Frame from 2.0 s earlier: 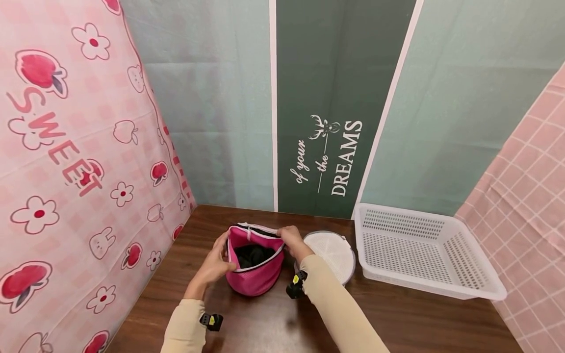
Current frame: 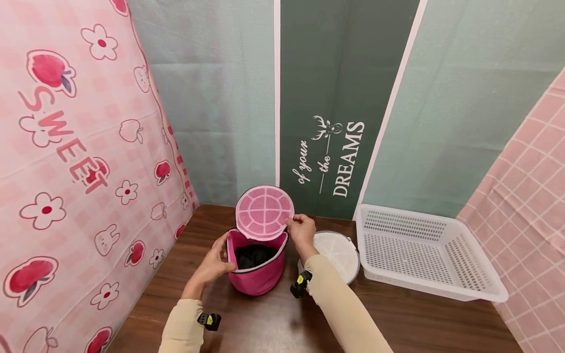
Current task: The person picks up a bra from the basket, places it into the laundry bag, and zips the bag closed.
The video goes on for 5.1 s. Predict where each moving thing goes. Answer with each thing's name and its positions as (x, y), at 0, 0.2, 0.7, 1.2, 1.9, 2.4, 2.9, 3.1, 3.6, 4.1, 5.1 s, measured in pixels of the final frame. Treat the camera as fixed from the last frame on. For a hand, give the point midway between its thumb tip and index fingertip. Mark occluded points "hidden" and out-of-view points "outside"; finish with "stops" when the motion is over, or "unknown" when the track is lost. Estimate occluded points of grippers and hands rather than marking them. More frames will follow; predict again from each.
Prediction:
left hand: (236, 252) (235, 254) (236, 253) (236, 254) (233, 251) (227, 241) (232, 248) stops
right hand: (293, 220) (294, 219) (294, 223) (291, 224) (285, 230) stops

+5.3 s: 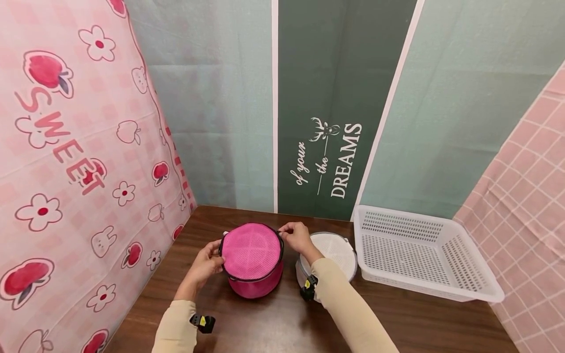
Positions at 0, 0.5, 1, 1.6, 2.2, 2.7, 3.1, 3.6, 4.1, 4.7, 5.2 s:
left hand: (226, 252) (239, 233) (260, 226) (270, 233) (268, 232) (264, 229) (257, 228) (251, 226) (242, 225) (243, 228) (264, 224)

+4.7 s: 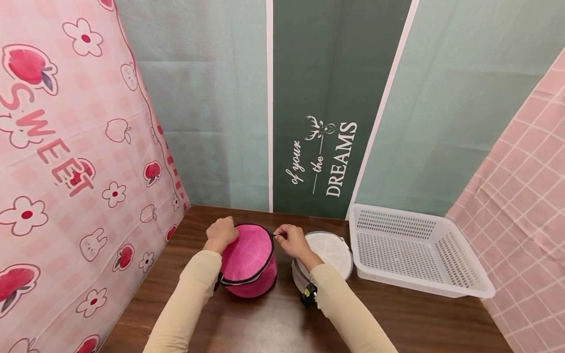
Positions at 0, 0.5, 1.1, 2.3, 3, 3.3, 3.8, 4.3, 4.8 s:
left hand: (238, 228) (260, 224) (268, 231) (260, 229) (251, 227) (249, 225) (248, 226) (245, 226) (240, 222)

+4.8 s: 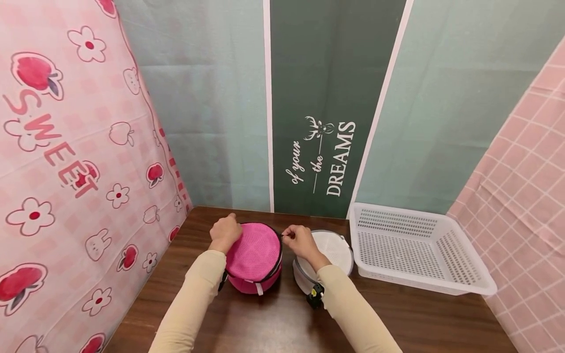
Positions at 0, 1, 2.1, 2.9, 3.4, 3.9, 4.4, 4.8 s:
left hand: (241, 222) (259, 224) (271, 231) (256, 224) (249, 225) (256, 224) (274, 229) (271, 228)

